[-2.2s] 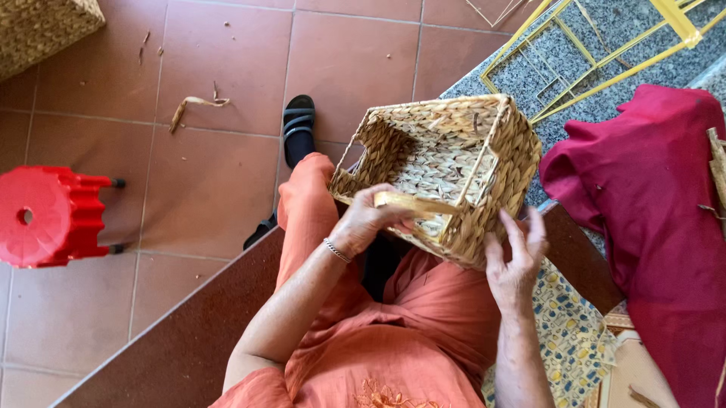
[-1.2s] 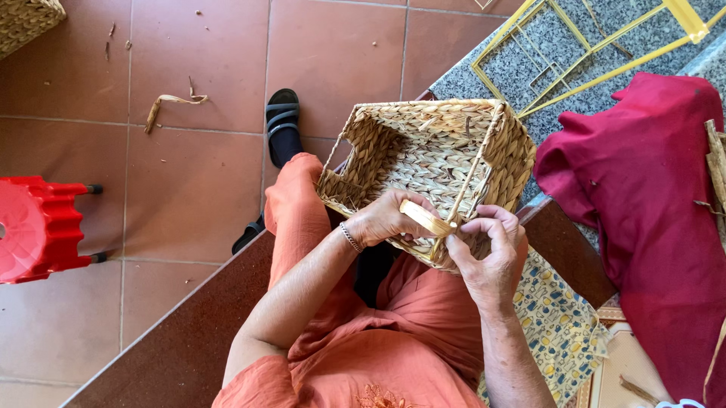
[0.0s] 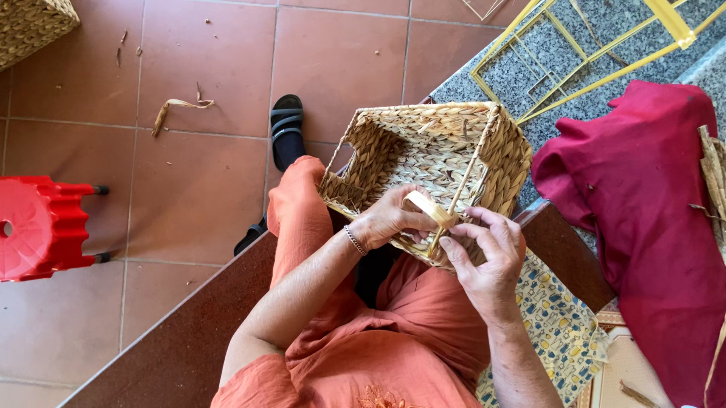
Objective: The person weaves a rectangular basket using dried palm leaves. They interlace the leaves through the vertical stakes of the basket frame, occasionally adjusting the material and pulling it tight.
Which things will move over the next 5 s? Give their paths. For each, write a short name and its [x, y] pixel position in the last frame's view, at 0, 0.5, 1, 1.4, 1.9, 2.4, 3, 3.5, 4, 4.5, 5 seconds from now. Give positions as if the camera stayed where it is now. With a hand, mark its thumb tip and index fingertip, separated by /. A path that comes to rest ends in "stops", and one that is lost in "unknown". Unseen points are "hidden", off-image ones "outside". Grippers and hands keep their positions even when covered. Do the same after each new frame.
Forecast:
dried palm leaf strip: [430, 209] [427, 208] [484, 267] [481, 272] [476, 301] [466, 288] [381, 184] [397, 192] [410, 206] [418, 205] [426, 206]
left hand: [432, 224]/[430, 205] [433, 226]/[438, 194] [435, 238]/[438, 204] [440, 233]/[442, 215] [440, 229]/[440, 215] [442, 253]/[442, 208] [366, 169]/[310, 136] [373, 175]/[371, 170] [424, 231]/[427, 215] [433, 234]/[438, 215] [439, 235]/[441, 215]
right hand: [442, 241]/[455, 231] [449, 231]/[457, 232] [543, 308]/[540, 313] [520, 328]/[524, 312] [459, 264]/[462, 274] [463, 276]/[462, 289] [445, 236]/[460, 221] [443, 237]/[457, 230] stops

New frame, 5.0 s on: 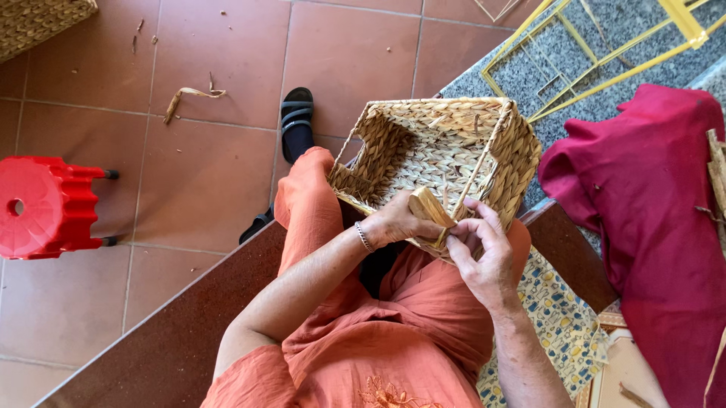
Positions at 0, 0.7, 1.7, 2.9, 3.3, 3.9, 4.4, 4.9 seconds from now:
dried palm leaf strip: [430, 205] [431, 212] [465, 307] [375, 203] [382, 200] [422, 217] [440, 211] [452, 217]
left hand: [442, 235]/[444, 215] [433, 229]/[440, 219] [442, 244]/[434, 236] [367, 192]/[361, 168] [371, 213]/[368, 175] [422, 221]/[433, 212] [434, 237]/[448, 215] [439, 240]/[448, 218]
right hand: [450, 239]/[456, 234] [464, 250]/[465, 254] [480, 288]/[467, 287] [443, 247]/[465, 223] [441, 247]/[465, 224] [434, 239]/[471, 221] [440, 243]/[473, 230] [433, 246]/[471, 241]

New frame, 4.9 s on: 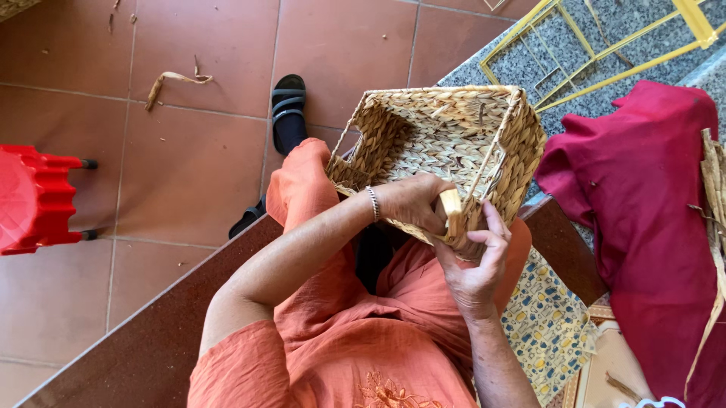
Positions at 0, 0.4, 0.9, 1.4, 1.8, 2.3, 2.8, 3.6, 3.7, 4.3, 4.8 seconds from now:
rectangular woven basket: [439, 164] [438, 162] [441, 164] [442, 155] [440, 151] [423, 180] [419, 180] [413, 186] stops
dried palm leaf strip: [451, 209] [443, 205] [438, 260] [453, 266] [495, 239] [492, 236] [480, 256] [453, 164] [451, 164] [458, 176] [458, 175]
left hand: [438, 232]/[447, 210] [441, 232]/[448, 225] [431, 238]/[432, 213] [450, 207]/[441, 198] [464, 195]/[457, 175] [463, 206]/[453, 208] [483, 210]/[484, 190] [423, 141]/[430, 127] [421, 143]/[418, 137] [457, 190]/[460, 176] [463, 193]/[467, 178]
right hand: [433, 237]/[472, 233] [437, 238]/[445, 241] [439, 296]/[446, 301] [462, 278]/[459, 259] [501, 223]/[483, 240] [491, 232]/[489, 255] [498, 236]/[490, 247] [473, 206]/[501, 188] [474, 205]/[500, 187] [471, 208]/[501, 193] [469, 209]/[486, 202]

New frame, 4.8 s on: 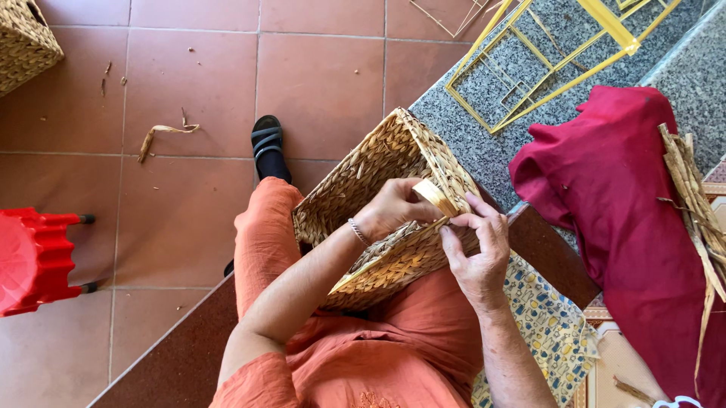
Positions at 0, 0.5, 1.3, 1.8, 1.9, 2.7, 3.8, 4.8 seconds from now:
dried palm leaf strip: [433, 196] [441, 198] [456, 254] [449, 244] [444, 247] [410, 198] [426, 209] [434, 220]
left hand: [439, 213]/[442, 198] [443, 211]/[446, 212] [436, 224]/[442, 208] [435, 228]/[437, 205] [432, 232]/[435, 209] [406, 203]/[373, 152] [427, 223]/[431, 208] [427, 221]/[432, 215]
right hand: [444, 228]/[457, 220] [443, 229]/[458, 226] [482, 296]/[487, 269] [444, 260]/[452, 276] [438, 264]/[450, 281] [434, 232]/[466, 196] [437, 234]/[469, 200] [437, 244]/[450, 248]

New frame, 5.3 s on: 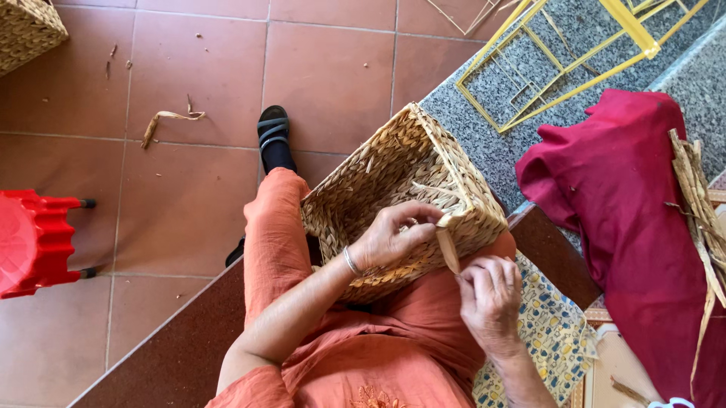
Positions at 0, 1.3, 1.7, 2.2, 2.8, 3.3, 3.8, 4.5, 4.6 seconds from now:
dried palm leaf strip: [447, 248] [432, 240] [410, 194] [420, 211] [425, 218] [426, 216] [422, 220] [425, 247] [426, 245]
left hand: [431, 230]/[439, 216] [423, 249]/[430, 221] [423, 205]/[428, 212] [405, 224]/[420, 197] [418, 221]/[427, 209] [429, 231]/[428, 215] [425, 229]/[430, 219] [420, 243]/[429, 218] [416, 249]/[428, 217]
right hand: [457, 275]/[466, 275] [420, 253]/[436, 275] [438, 218]/[471, 179] [426, 235]/[478, 187] [431, 236]/[480, 191] [429, 236]/[483, 194] [420, 244]/[438, 241] [429, 265]/[435, 260] [430, 259]/[431, 254]

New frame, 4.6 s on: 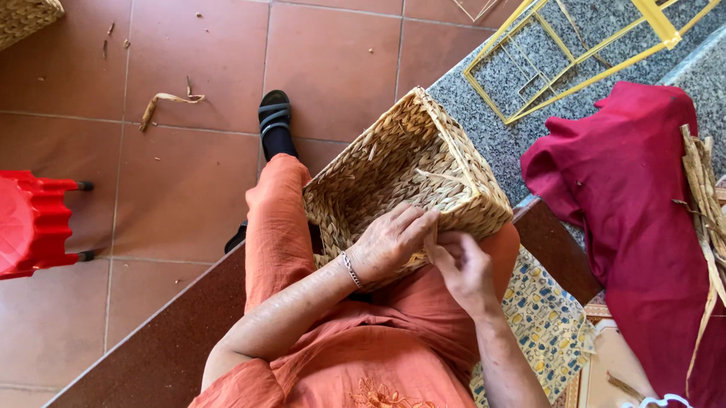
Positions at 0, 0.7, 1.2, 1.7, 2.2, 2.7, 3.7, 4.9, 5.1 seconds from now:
dried palm leaf strip: [431, 238] [433, 238] [429, 236] [423, 209] [427, 214] [426, 217] [427, 223] [429, 238] [428, 237]
left hand: [421, 241]/[435, 209] [426, 230]/[432, 214] [413, 232]/[422, 204] [421, 204]/[423, 203] [421, 217]/[435, 203] [419, 218]/[425, 211] [418, 229]/[424, 221] [415, 226]/[426, 208] [427, 225]/[424, 220]
right hand: [434, 252]/[435, 246] [425, 252]/[434, 265] [423, 251]/[433, 266] [437, 218]/[489, 178] [425, 234]/[493, 185] [427, 232]/[493, 186] [428, 234]/[493, 190] [429, 245]/[437, 255] [429, 247]/[437, 258]

